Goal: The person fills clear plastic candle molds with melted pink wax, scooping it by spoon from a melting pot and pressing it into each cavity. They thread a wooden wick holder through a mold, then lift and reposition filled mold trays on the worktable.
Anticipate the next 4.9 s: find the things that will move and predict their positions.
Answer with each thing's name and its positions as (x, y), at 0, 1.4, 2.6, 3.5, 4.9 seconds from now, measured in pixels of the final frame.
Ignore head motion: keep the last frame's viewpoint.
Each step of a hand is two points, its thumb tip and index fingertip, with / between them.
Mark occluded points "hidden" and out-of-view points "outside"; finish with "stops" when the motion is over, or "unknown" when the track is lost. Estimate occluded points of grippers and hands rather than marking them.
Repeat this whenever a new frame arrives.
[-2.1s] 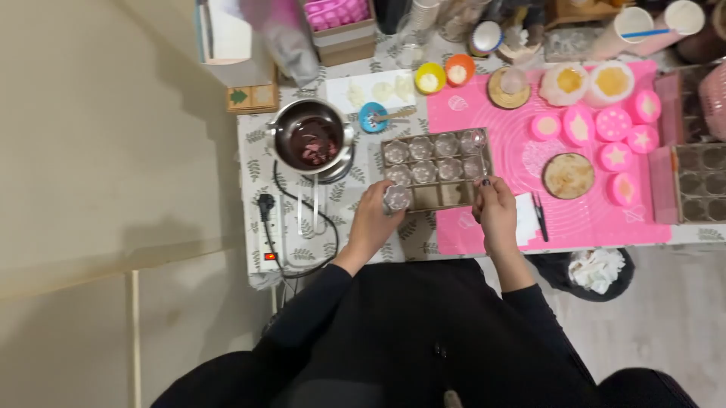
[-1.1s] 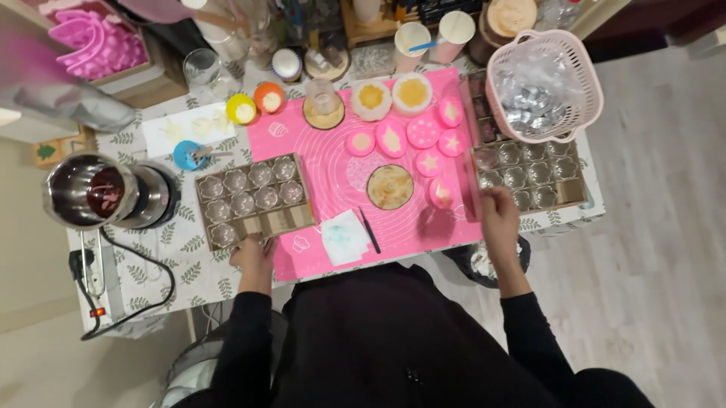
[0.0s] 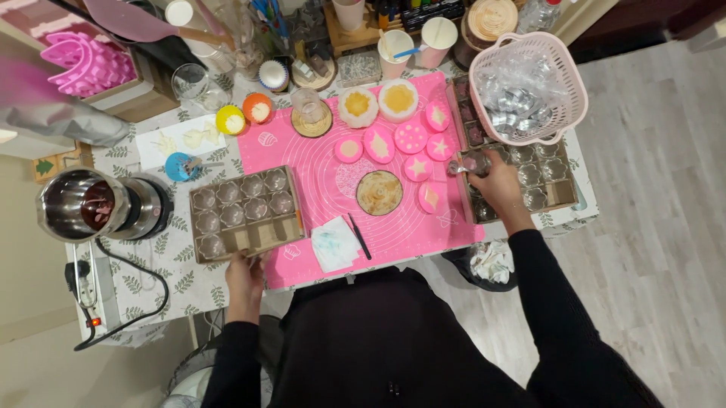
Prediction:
clear plastic mold with pink wax: (474, 164) (119, 250) (8, 230) outside outside
small metal spoon: (463, 168) (106, 236) (12, 229) outside outside
left hand: (243, 250)/(251, 245) (87, 255)/(118, 232) outside/(11, 215) outside outside
right hand: (470, 174)/(484, 150) (137, 241)/(131, 228) (17, 228)/(34, 233) (6, 234)/outside outside

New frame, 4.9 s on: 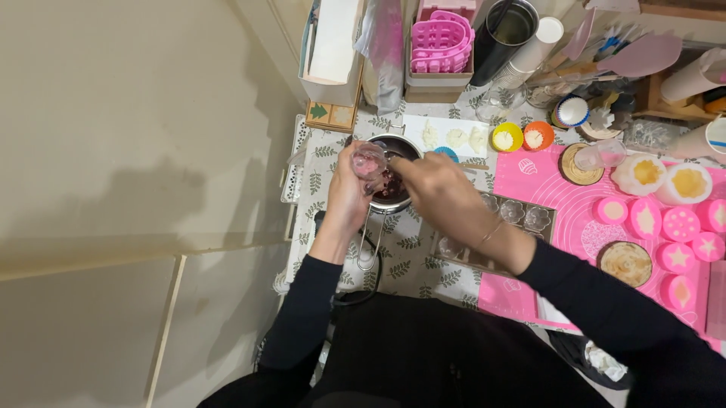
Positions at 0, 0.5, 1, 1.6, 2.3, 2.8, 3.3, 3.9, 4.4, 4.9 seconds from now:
clear plastic mold with pink wax: (368, 163) (386, 163) (390, 170) (381, 161) (371, 147) (368, 142) (384, 153) (370, 156) (366, 166) (353, 170)
small metal spoon: (385, 162) (395, 162) (405, 161) (399, 163) (385, 161) (392, 156) (401, 162) (403, 174) (417, 169) (422, 159)
left hand: (348, 146)/(372, 151) (374, 137)/(393, 148) (383, 147)/(397, 159) (369, 137)/(389, 146) (353, 131)/(374, 131) (344, 126)/(366, 123) (372, 134)/(381, 136) (362, 140)/(360, 137) (342, 149)/(370, 154) (331, 159)/(359, 157)
right hand: (411, 179)/(396, 160) (426, 177)/(416, 165) (423, 163)/(414, 164) (409, 165)/(402, 167) (399, 160)/(387, 169) (403, 164)/(391, 164) (416, 181)/(410, 161) (414, 185)/(409, 174) (434, 177)/(426, 170) (438, 160)/(429, 155)

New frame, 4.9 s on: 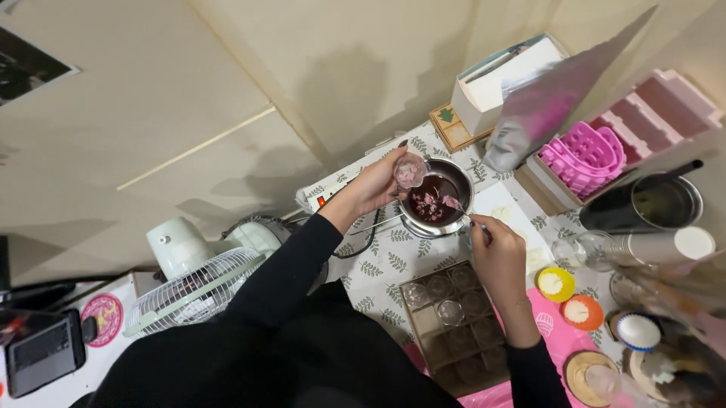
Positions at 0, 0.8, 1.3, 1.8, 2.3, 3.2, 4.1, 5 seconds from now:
clear plastic mold with pink wax: (410, 171) (422, 165) (422, 178) (421, 186) (429, 185) (438, 180) stops
small metal spoon: (465, 213) hidden hidden (437, 191) (448, 187) (462, 193) (451, 196) (461, 191)
left hand: (403, 147)/(423, 166) (408, 148)/(424, 158) (410, 155)/(424, 167) (415, 163)/(425, 184) (425, 162)/(424, 173) (431, 159)/(446, 174) (427, 157)/(444, 169) (434, 160)/(447, 182)
right hand: (476, 226)/(474, 217) (432, 191)/(429, 193) (443, 198)/(440, 187) (453, 196)/(447, 192) (457, 197)/(456, 191) (468, 204)/(468, 199) (459, 205)/(455, 202) (468, 207)/(467, 195)

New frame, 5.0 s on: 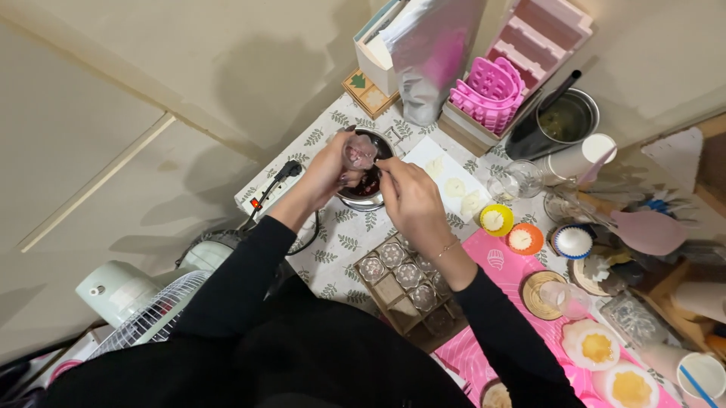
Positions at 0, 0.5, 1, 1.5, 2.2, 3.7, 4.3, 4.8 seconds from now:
clear plastic mold with pink wax: (360, 152) (355, 149) (354, 160) (349, 169) (345, 157) (302, 153) (259, 139) (284, 132)
small metal spoon: (375, 162) (367, 165) (361, 163) (357, 169) (359, 173) (368, 187) (369, 190) (373, 184)
left hand: (349, 134)/(368, 154) (334, 129)/(359, 141) (338, 140)/(351, 162) (346, 148)/(353, 164) (329, 129)/(353, 144) (301, 173)/(301, 140) (255, 150)/(252, 121) (278, 144)/(279, 115)
right hand: (386, 176)/(382, 165) (378, 175)/(376, 165) (377, 180)/(372, 168) (372, 174)/(372, 171) (367, 178)/(363, 177) (365, 206)/(369, 200) (366, 209)/(375, 197) (369, 208)/(380, 197)

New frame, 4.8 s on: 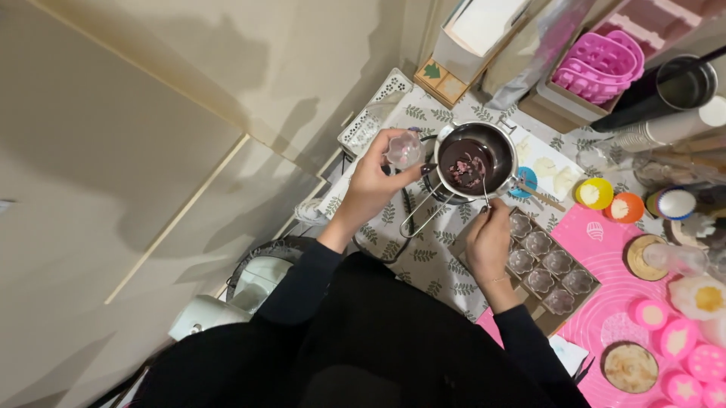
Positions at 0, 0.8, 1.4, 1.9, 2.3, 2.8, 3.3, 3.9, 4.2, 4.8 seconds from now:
clear plastic mold with pink wax: (404, 151) (453, 204) (483, 277) (491, 279) (497, 281) stops
small metal spoon: (484, 189) (527, 203) (600, 327) (542, 273) (500, 203) (473, 174) (477, 164) (468, 159) stops
flat wooden stick: (540, 196) (540, 196) (540, 196) (540, 196) (542, 197) (549, 192) (491, 179) (487, 172) (472, 175) (478, 176)
left hand: (421, 170)/(414, 138) (470, 226)/(466, 182) (496, 302)/(505, 269) (538, 283)/(544, 265) (494, 212)/(505, 209) (466, 183)/(478, 195) (460, 176)/(468, 195) (448, 172)/(454, 192) stops
right hand: (485, 214)/(494, 201) (530, 229)/(532, 222) (596, 349)/(596, 343) (542, 294)/(535, 286) (554, 204)/(575, 189) (562, 215)/(565, 212) (505, 210)/(508, 193) (502, 201)/(503, 179) (488, 206)/(492, 187) (489, 203)/(494, 189)

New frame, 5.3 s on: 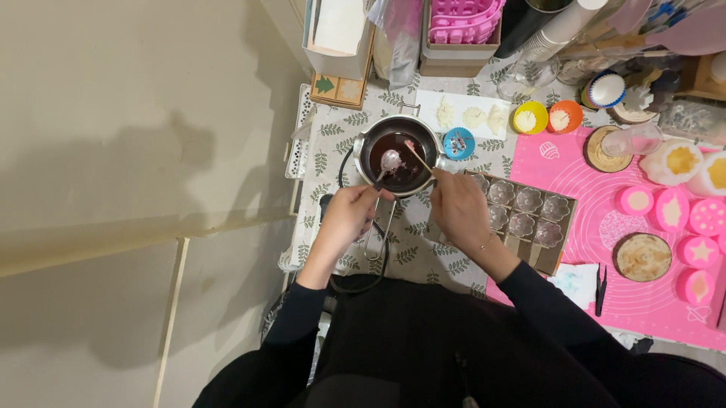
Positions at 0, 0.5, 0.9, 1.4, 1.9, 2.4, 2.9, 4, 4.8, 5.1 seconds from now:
clear plastic mold with pink wax: (491, 235) (491, 235) (491, 235) (491, 235) (493, 230) (501, 227) (506, 200) (454, 177) (432, 184) (439, 184)
small metal spoon: (381, 176) (466, 199) (477, 159) stops
flat wooden stick: (420, 159) (548, 156) (610, 211) (558, 236) (550, 235) (589, 232) (560, 234) (474, 193) (456, 202) (462, 202)
left hand: (375, 189)/(390, 200) (463, 212)/(478, 213) (474, 162)/(482, 168) (506, 231)/(486, 216) (513, 250)/(508, 215) (540, 247)/(505, 216) (543, 233)/(529, 194) (478, 205)/(467, 161) (448, 213)/(446, 170) (458, 216)/(452, 171)
right hand: (438, 187)/(436, 172) (557, 191)/(560, 176) (631, 246)/(626, 229) (587, 246)/(581, 235) (569, 253)/(565, 243) (615, 252)/(603, 237) (582, 249)/(577, 233) (498, 204)/(500, 201) (476, 205)/(474, 196) (487, 206)/(488, 198)

